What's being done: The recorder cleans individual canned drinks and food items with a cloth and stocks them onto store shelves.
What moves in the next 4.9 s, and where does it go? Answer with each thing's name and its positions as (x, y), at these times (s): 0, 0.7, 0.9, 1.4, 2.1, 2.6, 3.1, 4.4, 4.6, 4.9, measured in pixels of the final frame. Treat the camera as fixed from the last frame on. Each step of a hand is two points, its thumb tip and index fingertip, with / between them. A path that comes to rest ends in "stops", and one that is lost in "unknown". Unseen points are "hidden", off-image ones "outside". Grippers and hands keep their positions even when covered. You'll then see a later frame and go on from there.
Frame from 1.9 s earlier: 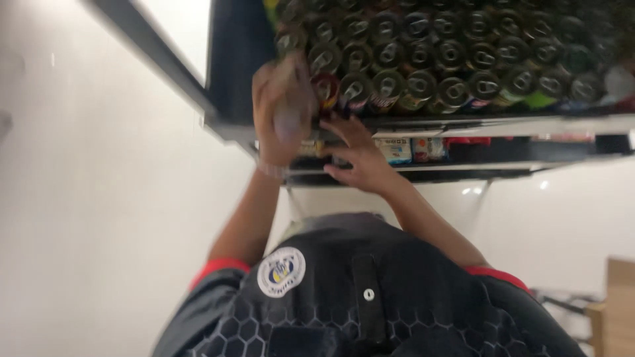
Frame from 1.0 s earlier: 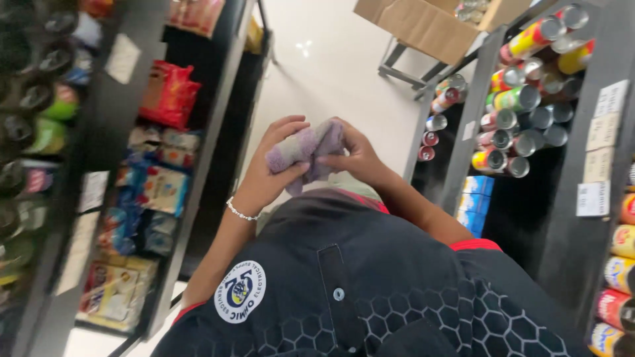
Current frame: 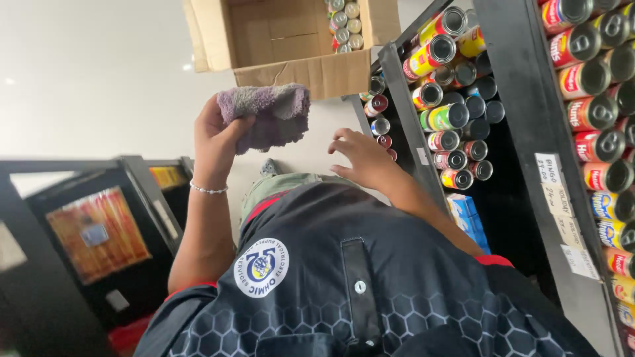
purple cleaning cloth: (266, 115) outside outside outside outside outside outside (216, 231) (246, 266) (301, 356)
green and red 555 tuna can: (356, 42) (356, 42) (356, 42) (356, 42) (353, 38) (350, 36) outside (209, 204) (246, 244) (301, 346)
green and yellow Fresca tuna can: (343, 50) (343, 50) (343, 50) (343, 50) (337, 50) (337, 49) outside (242, 174) (275, 201) (322, 285)
left hand: (249, 119)/(243, 95) outside outside outside outside outside outside (233, 218)/(212, 201) (269, 247)/(244, 242) (311, 326)/(286, 347)
right hand: (330, 164)/(333, 150) (335, 40)/(344, 30) (337, 52)/(362, 28) (336, 53)/(360, 24) (335, 40)/(361, 32) (340, 34)/(352, 34) outside (265, 171)/(210, 178) (300, 199)/(254, 220) (357, 281)/(324, 311)

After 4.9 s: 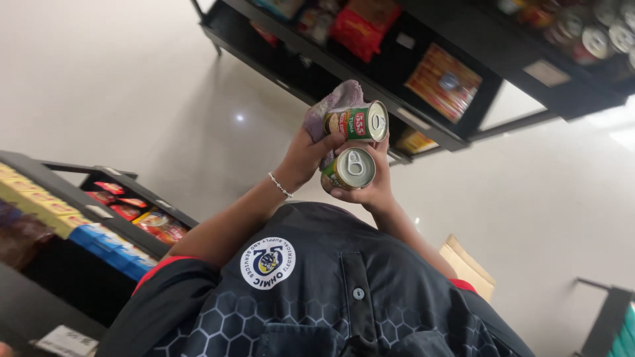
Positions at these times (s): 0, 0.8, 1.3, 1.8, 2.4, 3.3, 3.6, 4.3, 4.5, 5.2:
purple cleaning cloth: (332, 106) outside outside outside outside outside outside outside outside outside
green and red 555 tuna can: (357, 122) outside outside outside outside outside outside stops
green and yellow Fresca tuna can: (348, 171) (180, 19) outside outside outside outside outside outside outside outside
left hand: (343, 136)/(344, 106) outside outside outside outside outside outside outside outside outside
right hand: (333, 195)/(341, 154) (143, 1)/outside outside outside outside outside outside outside outside outside

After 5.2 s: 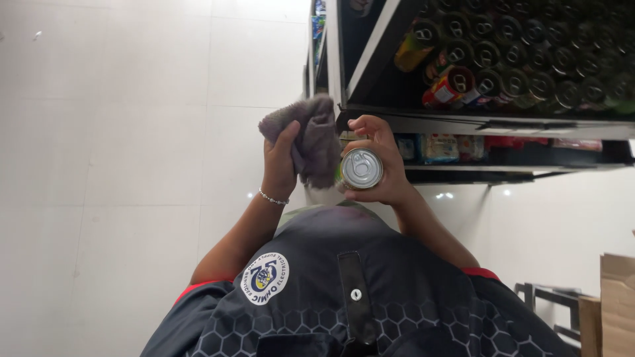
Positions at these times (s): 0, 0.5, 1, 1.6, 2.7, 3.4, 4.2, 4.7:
purple cleaning cloth: (308, 137) (360, 125) (399, 114) (370, 80) (373, 89) (371, 91) (370, 83) (376, 86)
green and red 555 tuna can: (359, 6) (359, 6) (359, 6) (359, 6) hidden hidden outside outside
green and yellow Fresca tuna can: (360, 170) (363, 156) (383, 153) outside (367, 12) (367, 12) (367, 12) (371, 7)
left hand: (297, 124)/(308, 114) (351, 157)/(357, 124) (394, 178)/(402, 121) (350, 19)/outside outside outside outside (362, 16)/outside
right hand: (343, 196)/(346, 155) (357, 183)/(350, 138) (401, 143)/(384, 125) (377, 55)/(376, 52) (380, 60)/(410, 53) (374, 60)/(409, 45) (374, 53)/(389, 44) (387, 50)/(398, 60)

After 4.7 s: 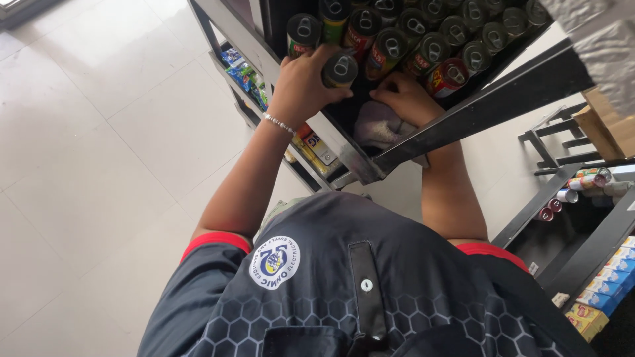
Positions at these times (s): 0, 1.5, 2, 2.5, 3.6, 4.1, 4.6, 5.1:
purple cleaning cloth: (381, 128) (379, 133) (378, 131) (455, 151) outside outside outside outside
green and yellow Fresca tuna can: (338, 72) (339, 50) (339, 50) (339, 50) hidden hidden hidden hidden
left hand: (347, 94)/(334, 42) (342, 92)/(330, 76) (341, 97)/(340, 79) (447, 228)/(450, 226) outside outside outside outside
right hand: (373, 94)/(380, 90) (364, 112)/(358, 110) (368, 104)/(362, 101) (475, 126)/(479, 110) outside outside outside outside

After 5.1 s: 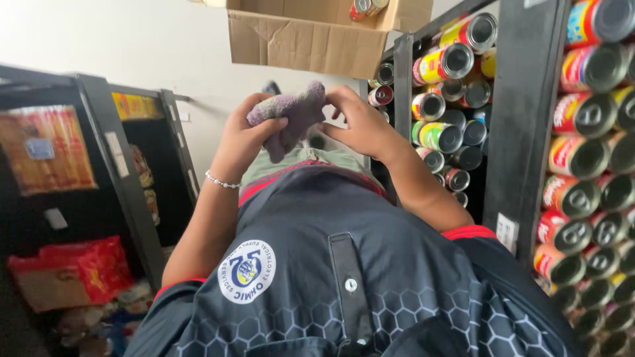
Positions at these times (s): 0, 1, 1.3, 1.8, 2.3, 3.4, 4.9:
purple cleaning cloth: (290, 116) outside outside outside outside (98, 353) outside
blue and yellow labeled can: hidden outside outside (377, 2) outside (120, 333) outside
red labeled can: hidden (366, 1) (366, 1) (360, 1) outside (167, 305) outside
left hand: (283, 121)/(280, 104) outside outside outside outside outside/(97, 336) outside
right hand: (319, 132)/(318, 102) outside outside (350, 2)/outside outside (197, 323)/(83, 300) outside

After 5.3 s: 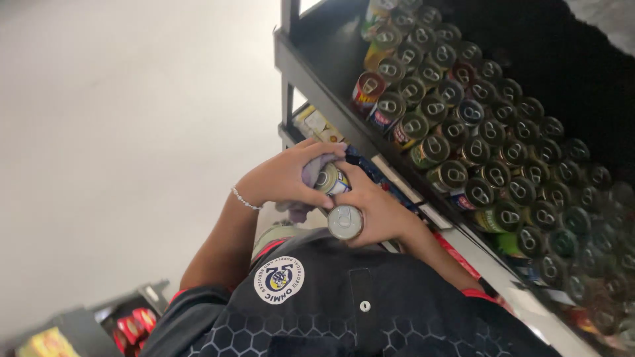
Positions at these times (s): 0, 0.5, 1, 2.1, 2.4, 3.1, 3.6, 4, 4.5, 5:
purple cleaning cloth: (309, 184) (324, 21) (350, 52) (350, 121) (341, 112) (280, 98) (265, 110) (284, 119) (370, 182) outside
blue and yellow labeled can: (332, 179) (343, 43) (364, 52) (366, 55) (366, 55) (366, 55) (366, 55) (366, 55) (366, 55) hidden
red labeled can: (344, 222) (357, 140) (366, 148) (337, 159) (335, 152) (323, 84) (343, 66) (340, 59) (352, 62) hidden
left hand: (329, 207)/(345, 149) (334, 66)/(337, 7) (353, 70)/(362, 25) (363, 128)/(372, 106) (344, 89)/(361, 90) (281, 67)/(299, 68) (272, 87)/(284, 87) (294, 98)/(305, 98) (379, 168)/(396, 169) outside
right hand: (347, 243)/(330, 210) (333, 154)/(348, 124) (347, 155)/(370, 132) (316, 163)/(337, 141) (308, 169)/(334, 132) (300, 106)/(326, 64) (327, 79)/(346, 46) (332, 83)/(351, 53) (376, 195)/(400, 172) outside

